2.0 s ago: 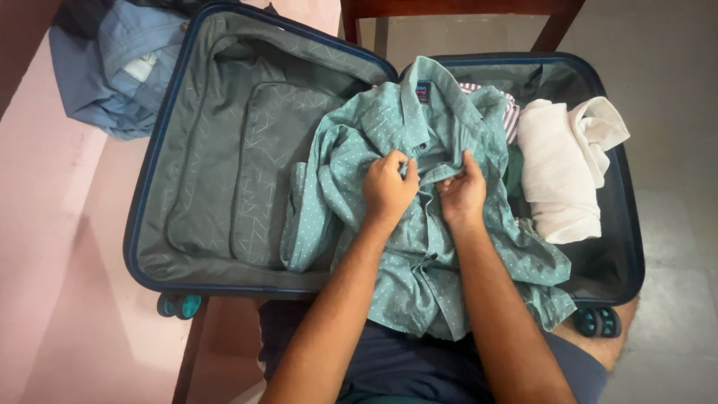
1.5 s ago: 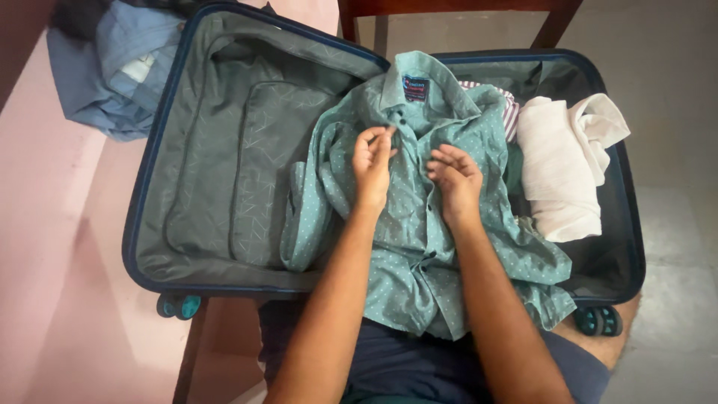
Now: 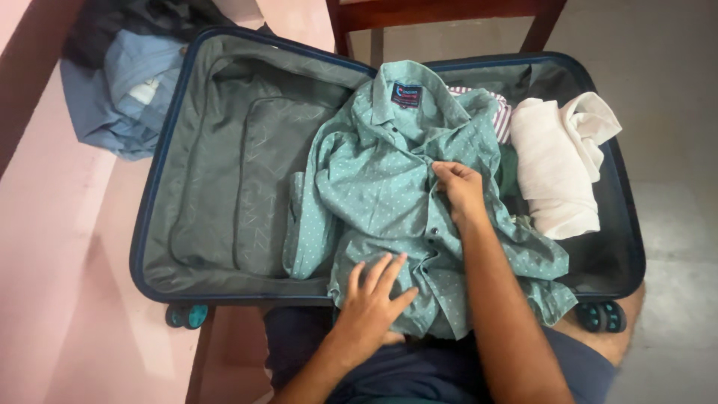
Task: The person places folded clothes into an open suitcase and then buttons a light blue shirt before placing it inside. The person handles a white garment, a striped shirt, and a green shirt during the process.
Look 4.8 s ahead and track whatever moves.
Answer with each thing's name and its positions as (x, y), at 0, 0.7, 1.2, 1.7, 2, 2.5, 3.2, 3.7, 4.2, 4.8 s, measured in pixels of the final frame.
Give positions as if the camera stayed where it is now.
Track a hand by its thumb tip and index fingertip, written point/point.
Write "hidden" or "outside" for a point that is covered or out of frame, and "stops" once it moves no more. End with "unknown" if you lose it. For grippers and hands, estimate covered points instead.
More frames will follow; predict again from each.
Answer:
teal polka-dot button-up shirt: (424, 209) (419, 227) (423, 226) (424, 221) (422, 219) (420, 215) (419, 211) (424, 222) (426, 228) (424, 237)
left hand: (402, 331)/(415, 289) outside/(394, 391) (409, 252)/(395, 222) (398, 230)/(393, 230) (393, 225)/(387, 226) (383, 216)/(376, 214) (428, 348)/(422, 343) (459, 306)/(426, 304) (444, 254)/(440, 264) (438, 381)/(402, 365)
right hand: (437, 166)/(434, 167) (428, 165)/(432, 168) (409, 269)/(428, 252) (411, 247)/(425, 249) (430, 247)/(429, 249) (427, 251)/(438, 228) (494, 338)/(478, 293) outside outside (442, 233)/(425, 173)

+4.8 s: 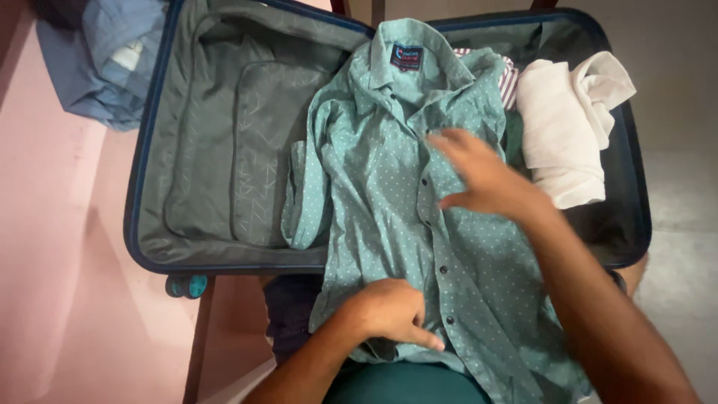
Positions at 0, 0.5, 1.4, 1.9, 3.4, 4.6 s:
left hand: (437, 352)/(401, 336) (430, 350)/(412, 338) (425, 184)/(414, 179) (387, 95)/(385, 83) (388, 37)/(381, 22) (400, 51)/(389, 35)
right hand: (443, 204)/(426, 139) (413, 99)/(415, 93) (467, 98)/(468, 78) (454, 96)/(468, 102) (481, 59)/(472, 50) (481, 27)/(478, 11)

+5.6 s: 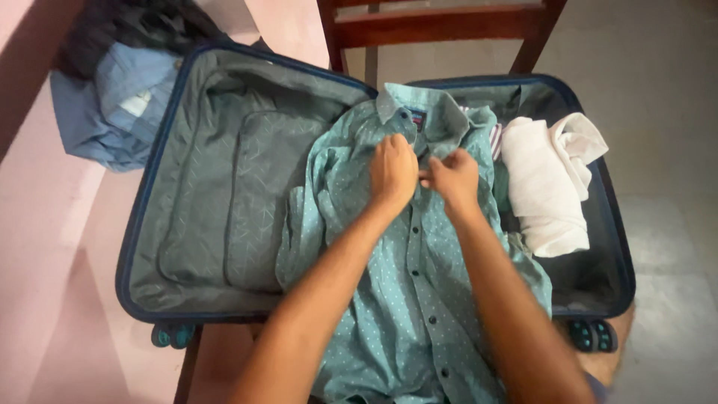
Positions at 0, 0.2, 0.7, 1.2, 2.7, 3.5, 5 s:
left hand: (412, 147)/(404, 147) (412, 157)/(406, 156) (415, 169)/(413, 161) (420, 174)/(418, 168) (426, 170)/(414, 177) (418, 173)/(410, 181) (412, 173)/(400, 169)
right hand: (432, 158)/(437, 160) (431, 169)/(437, 166) (427, 177)/(428, 176) (433, 176)/(437, 176) (417, 192)/(420, 183) (418, 190)/(425, 184) (413, 184)/(421, 177)

